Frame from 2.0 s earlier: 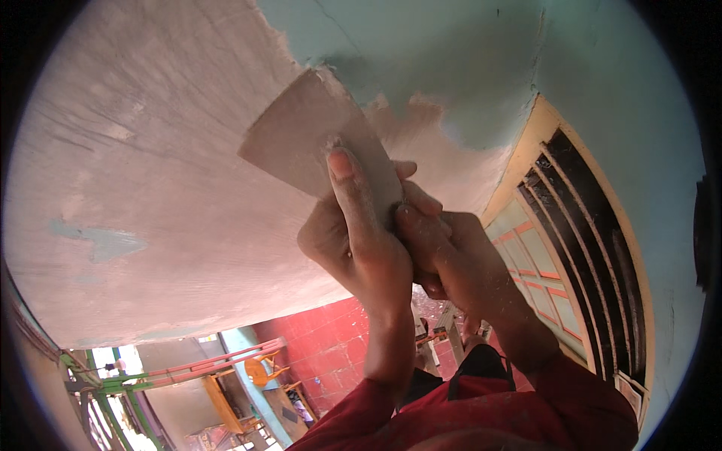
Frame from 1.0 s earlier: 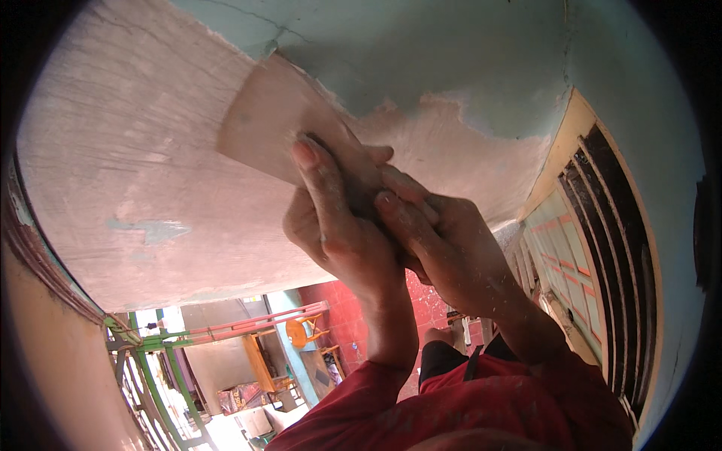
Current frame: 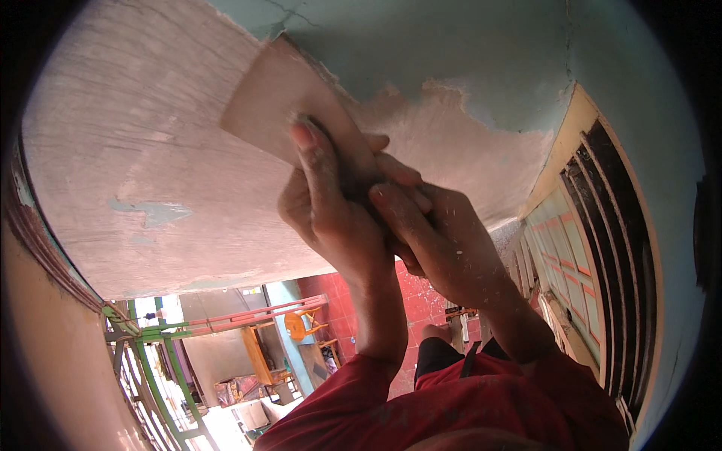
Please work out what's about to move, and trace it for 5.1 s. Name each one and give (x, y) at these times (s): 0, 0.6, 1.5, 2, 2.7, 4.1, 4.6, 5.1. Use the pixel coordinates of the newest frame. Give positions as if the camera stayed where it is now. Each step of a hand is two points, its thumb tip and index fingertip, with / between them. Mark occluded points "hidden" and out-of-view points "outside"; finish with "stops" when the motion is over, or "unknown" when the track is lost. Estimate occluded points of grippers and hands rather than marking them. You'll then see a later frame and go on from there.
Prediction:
metal paint scraper: (322, 132) (350, 167) (257, 119) (174, 44) (150, 59) hidden hidden (455, 245)
left hand: (298, 137)/(379, 150) (310, 149)/(378, 169) (181, 94)/(302, 105) (120, 49)/(240, 28) (99, 42)/(197, 39) unknown
right hand: (394, 197)/(368, 162) (397, 210)/(364, 189) (359, 189)/(306, 210) (293, 110)/(263, 196) (283, 122)/(267, 162) (249, 84)/(247, 40) (236, 78)/(229, 17) (482, 279)/(480, 276)

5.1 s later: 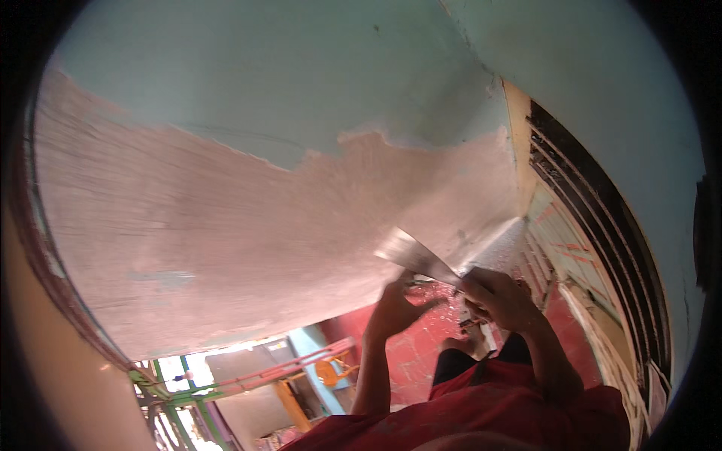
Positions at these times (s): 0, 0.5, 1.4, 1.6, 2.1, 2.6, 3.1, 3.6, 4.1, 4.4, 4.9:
metal paint scraper: (430, 264) (522, 273) (339, 243) (332, 227) (333, 219) (326, 215) (321, 205) (289, 193) (243, 186) (265, 212) (215, 189)
left hand: (435, 302)/(421, 273) (439, 320)/(431, 305) (327, 261)/(365, 231) (322, 236)/(363, 216) (313, 221)/(363, 207) (304, 212)/(357, 201) (297, 202)/(353, 190) (270, 186)/(327, 169) (217, 177)/(293, 157) (236, 195)/(302, 183) (179, 172)/(251, 145)
right hand: (463, 289)/(462, 287) (530, 294)/(540, 294) (382, 278)/(378, 285) (383, 259)/(379, 285) (383, 254)/(370, 255) (377, 246)/(363, 232) (374, 238)/(366, 233) (353, 227)/(343, 235) (318, 225)/(326, 245) (316, 252)/(320, 253) (264, 242)/(278, 235)

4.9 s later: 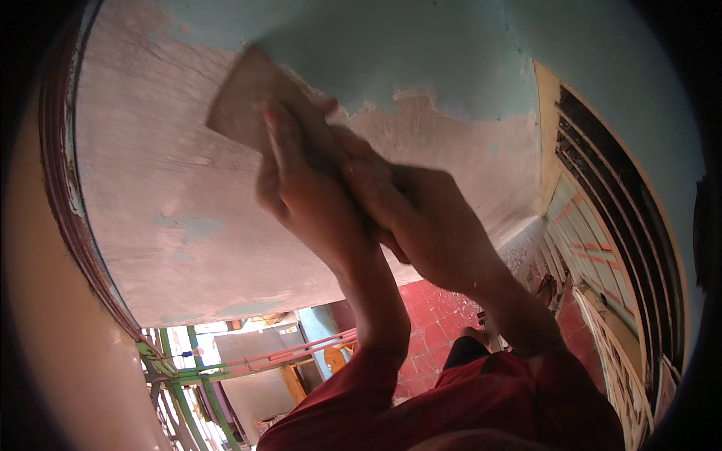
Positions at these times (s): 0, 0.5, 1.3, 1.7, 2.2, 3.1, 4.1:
metal paint scraper: (289, 124) (259, 119) (206, 74) (151, 52) (196, 30) (367, 153) (347, 151)
left hand: (252, 106)/(323, 94) (221, 102)/(286, 81) (143, 82)/(215, 48) (115, 58)/(182, 22) (170, 29)/(231, 5) (354, 143)/(409, 152) (330, 137)/(385, 149)
right hand: (343, 166)/(341, 176) (343, 143)/(318, 155) (191, 109)/(204, 60) (180, 109)/(194, 51) (254, 89)/(250, 85) (408, 183)/(423, 222) (397, 175)/(406, 220)

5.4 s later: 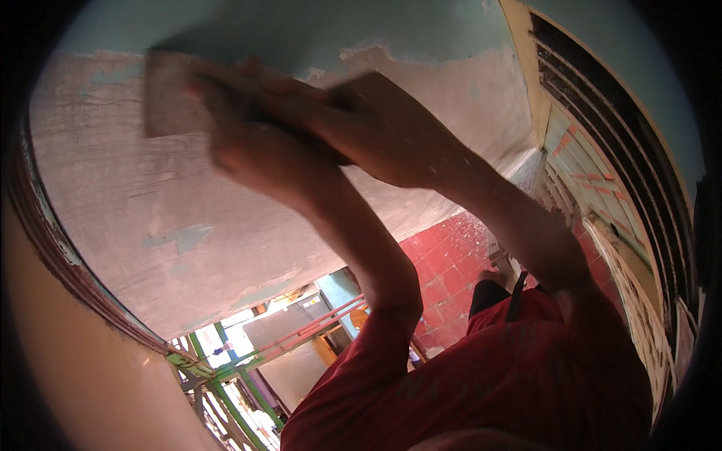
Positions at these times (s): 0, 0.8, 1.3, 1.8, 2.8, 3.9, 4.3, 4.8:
metal paint scraper: (222, 99) (321, 121) (262, 112) (239, 114) (281, 104) (440, 146) (521, 188) (482, 202)
left hand: (189, 98)/(253, 65) (301, 118)/(359, 111) (234, 107)/(307, 87) (214, 106)/(280, 80) (263, 87)/(316, 74) (434, 135)/(460, 144) (466, 228)/(468, 225) (449, 263)/(447, 254)
right hand: (290, 126)/(245, 96) (369, 162)/(390, 172) (331, 145)/(298, 119) (306, 134)/(296, 131) (354, 123)/(311, 91) (465, 163)/(471, 194) (534, 212)/(533, 212) (508, 221)/(508, 226)

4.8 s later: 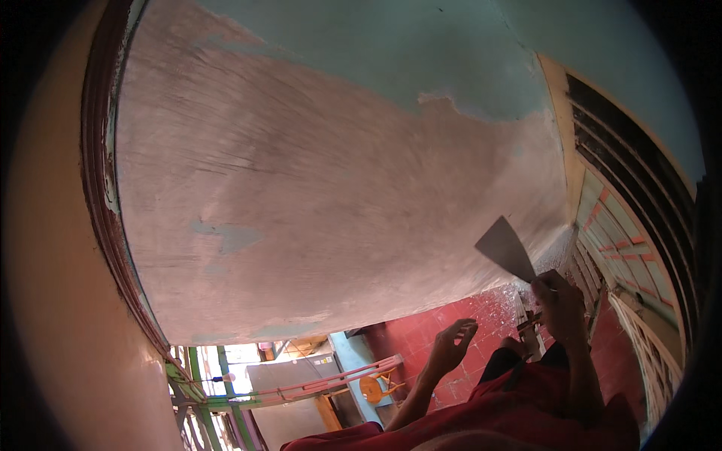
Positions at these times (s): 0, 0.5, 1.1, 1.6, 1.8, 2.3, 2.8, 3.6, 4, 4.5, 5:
metal paint scraper: (516, 262) (379, 179) (352, 138) (336, 133) (306, 111) (278, 82) (268, 80) (244, 53) (218, 39) (229, 30) (226, 28)
left hand: (476, 327)/(474, 320) (373, 169)/(411, 147) (329, 130)/(379, 114) (309, 123)/(369, 118) (281, 105)/(351, 91) (248, 79)/(312, 73) (235, 80)/(291, 75) (230, 75)/(295, 63) (219, 85)/(286, 73) (205, 61)/(274, 43) (186, 51)/(257, 29)
right hand: (539, 280)/(539, 287) (444, 212)/(441, 230) (416, 169)/(402, 188) (400, 154)/(382, 157) (379, 142)/(355, 154) (350, 132)/(327, 134) (323, 148)/(309, 110) (291, 136)/(285, 78) (272, 126)/(266, 65) (264, 136)/(266, 63) (248, 112)/(259, 50)

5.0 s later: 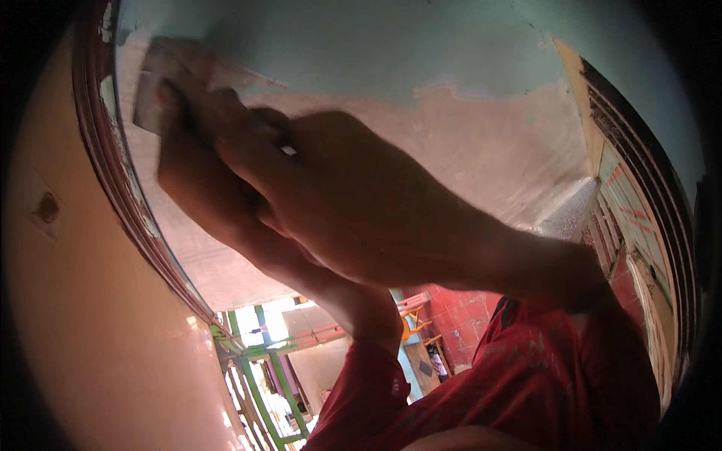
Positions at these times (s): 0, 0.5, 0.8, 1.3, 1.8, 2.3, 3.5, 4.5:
metal paint scraper: (184, 99) (197, 99) (178, 87) (339, 136) (274, 134) (289, 133) (609, 247) (574, 196)
left hand: (158, 121)/(218, 74) (152, 112)/(205, 61) (145, 86)/(205, 43) (313, 136)/(373, 120) (249, 134)/(310, 105) (260, 138)/(326, 117) (477, 349)/(479, 353) (474, 362)/(474, 362)
right hand: (235, 196)/(224, 124) (234, 143)/(224, 101) (240, 164)/(221, 120) (394, 158)/(387, 158) (338, 184)/(335, 163) (343, 176)/(346, 183) (612, 259)/(615, 272) (587, 222)/(585, 229)

